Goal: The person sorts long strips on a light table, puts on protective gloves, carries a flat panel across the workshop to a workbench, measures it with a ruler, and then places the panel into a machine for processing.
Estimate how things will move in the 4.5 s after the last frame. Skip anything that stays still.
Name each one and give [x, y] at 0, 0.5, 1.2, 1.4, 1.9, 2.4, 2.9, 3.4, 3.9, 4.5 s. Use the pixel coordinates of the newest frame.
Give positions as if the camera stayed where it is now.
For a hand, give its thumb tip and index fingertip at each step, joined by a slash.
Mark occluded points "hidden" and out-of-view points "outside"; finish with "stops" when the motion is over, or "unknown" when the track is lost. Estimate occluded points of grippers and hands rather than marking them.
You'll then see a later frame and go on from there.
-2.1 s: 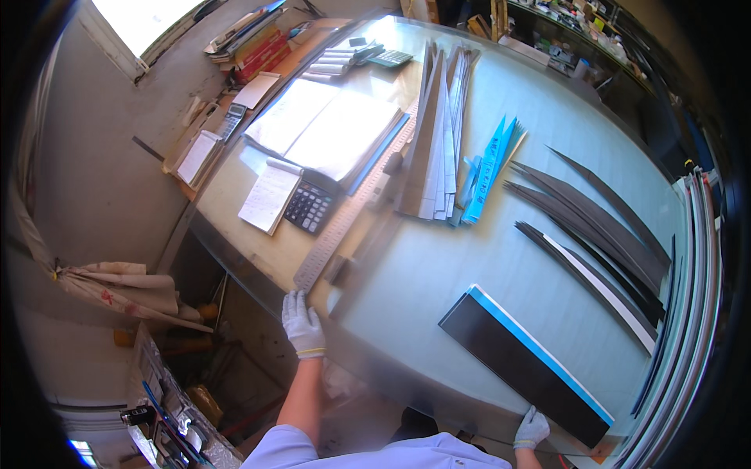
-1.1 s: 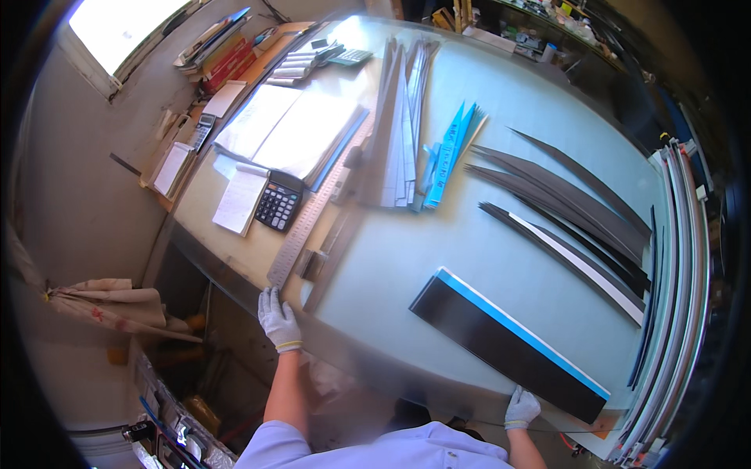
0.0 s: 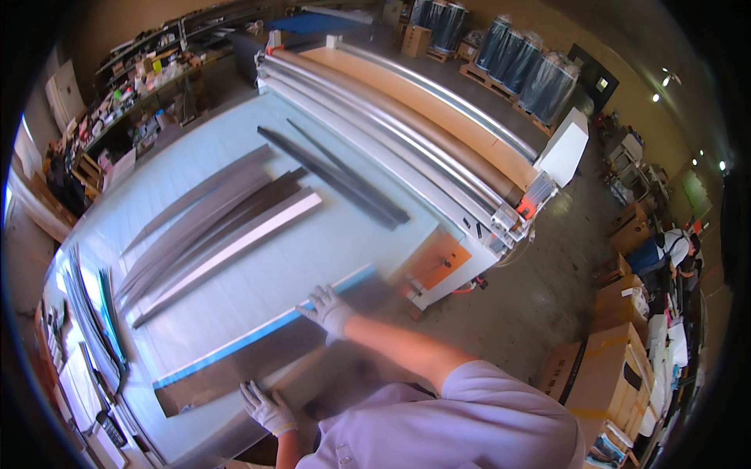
stack of black sheets with blue edge: [268, 346] [264, 348] [423, 351] [486, 316] [565, 242] [595, 279] [578, 217] [531, 152] [471, 112] [373, 65]
left hand: [274, 394]/[250, 382] [265, 394]/[245, 386] [393, 361]/[405, 343] [531, 309]/[534, 299] [607, 253]/[606, 250] [573, 216]/[566, 214] [522, 239]/[516, 245] [489, 116]/[484, 118] [437, 116]/[435, 125] [347, 63]/[344, 68]
right hand: [330, 345]/[299, 304] [338, 348]/[312, 305] [514, 363]/[512, 351] [557, 345]/[556, 338] [604, 290]/[600, 291] [612, 286]/[611, 287] [592, 214]/[591, 215] [546, 150]/[546, 150] [478, 99]/[479, 100] [388, 49]/[387, 49]

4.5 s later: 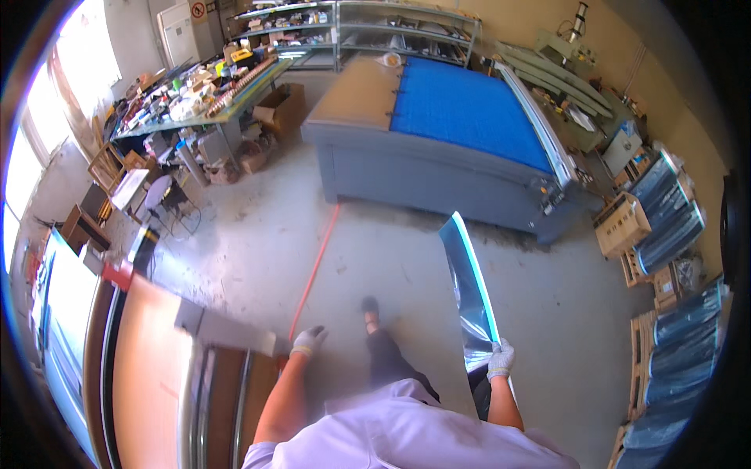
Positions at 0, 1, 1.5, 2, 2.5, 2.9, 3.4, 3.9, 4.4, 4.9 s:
stack of black sheets with blue edge: [474, 311] [381, 111] [372, 106] [382, 116] [382, 116] [382, 116] [382, 116] hidden hidden hidden
left hand: [326, 331]/[322, 327] [227, 183]/[225, 186] [240, 128]/[242, 119] [267, 99]/[264, 102] [293, 77]/[291, 79] [315, 62]/[316, 60] [305, 61]/[305, 64] [305, 67]/[304, 69] [304, 50]/[303, 53] [279, 71]/[281, 73]
right hand: [494, 344]/[494, 340] [352, 124]/[363, 121] [337, 112]/[347, 104] [352, 113]/[358, 114] [353, 83]/[355, 85] [361, 71]/[363, 72] [368, 62]/[372, 63] [378, 61]/[382, 63] [357, 48]/[361, 50] [276, 41]/[276, 42]

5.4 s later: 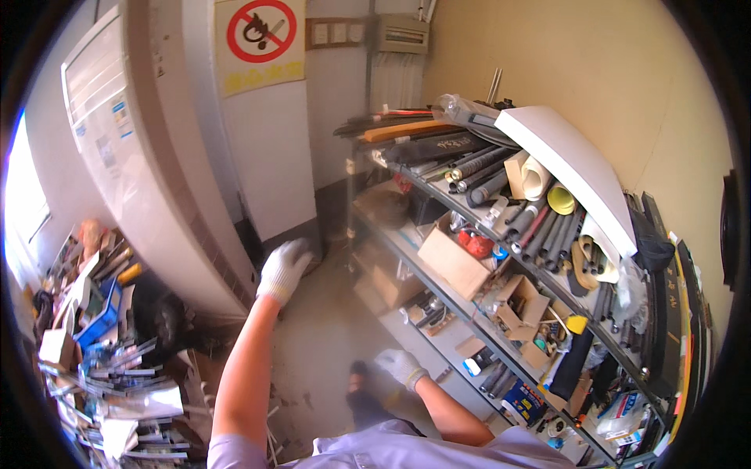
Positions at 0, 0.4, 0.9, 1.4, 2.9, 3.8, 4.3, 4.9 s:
long wooden stick: [411, 129] [434, 127] [373, 86] [332, 87] [326, 65] [320, 61] [315, 63] [323, 59]
left hand: [308, 255]/[303, 243] [397, 145]/[386, 133] [301, 118]/[302, 96] [286, 128]/[288, 126] [295, 80]/[297, 80] [292, 76]/[292, 74] [290, 70]/[290, 73] [298, 67]/[296, 72]
right hand: [376, 362]/[376, 360] [344, 276]/[345, 278] [292, 202]/[295, 201] [320, 85]/[322, 83] [319, 63]/[332, 60] [320, 55]/[328, 56] [320, 54]/[324, 55] [326, 51]/[332, 51]

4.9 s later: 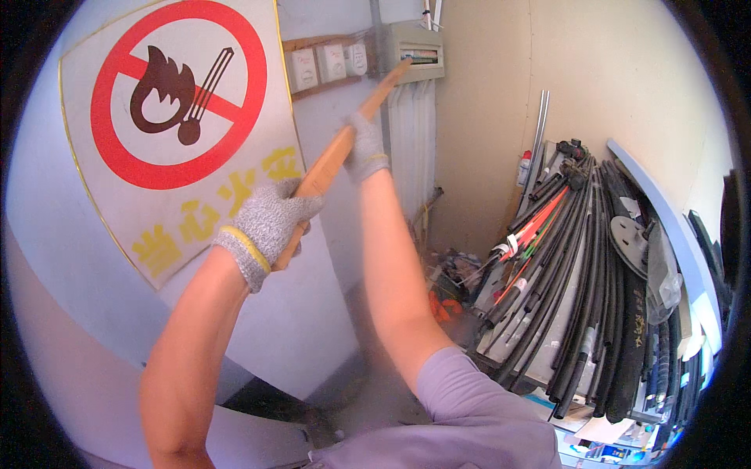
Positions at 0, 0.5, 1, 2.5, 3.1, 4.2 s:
long wooden stick: [347, 138] [336, 146] [335, 152] [592, 330] hidden hidden
left hand: [320, 199]/[311, 204] [303, 219]/[293, 206] [297, 234]/[296, 221] [584, 349]/[575, 315] outside unknown
right hand: [346, 115]/[353, 110] [336, 120]/[342, 117] [328, 139]/[350, 121] [539, 459]/[542, 452] unknown

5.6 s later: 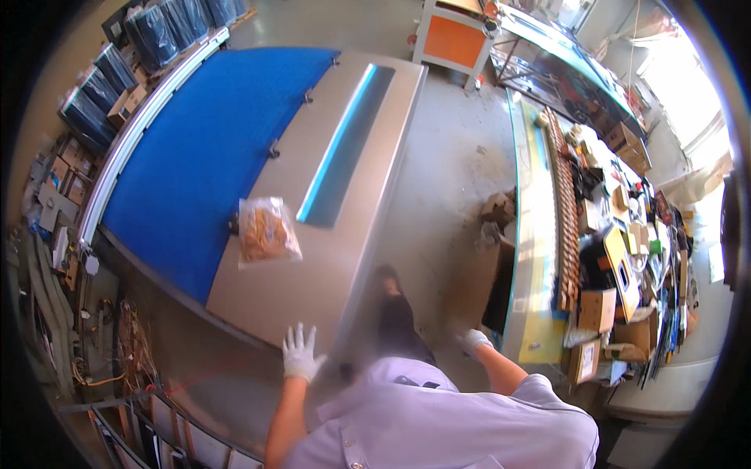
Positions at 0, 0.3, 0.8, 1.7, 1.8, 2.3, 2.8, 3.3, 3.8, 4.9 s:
single black sheet with blue edge: hidden hidden hidden hidden hidden [367, 98] [391, 57] [375, 47] [303, 28] [240, 65]
left hand: [326, 357]/[313, 328] [332, 348]/[310, 320] [347, 293]/[315, 294] [406, 124]/[388, 117] [408, 104]/[391, 101] [386, 83]/[379, 86] [401, 47]/[394, 45] [400, 61]/[385, 73] [308, 24]/[304, 29] [249, 63]/[242, 72]
right hand: [455, 339]/[462, 346] [459, 231]/[465, 242] [452, 164]/[454, 171] [454, 80]/[452, 82] [453, 72]/[453, 75] [459, 65]/[463, 70] [393, 35]/[392, 45] [369, 20]/[367, 25] [325, 18]/[324, 24] [270, 28]/[271, 33]

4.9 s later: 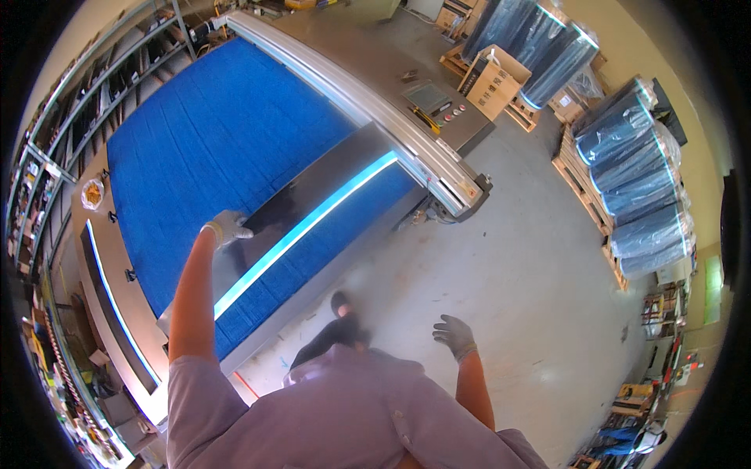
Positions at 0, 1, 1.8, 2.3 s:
single black sheet with blue edge: [287, 223] [301, 239] [306, 228] [328, 212]
left hand: [247, 236]/[242, 220] [270, 300]/[250, 269] [283, 278]/[258, 257] [359, 231]/[336, 211]
right hand: [447, 319]/[441, 318] [343, 214]/[347, 184] [356, 190]/[355, 174] [471, 129]/[471, 130]

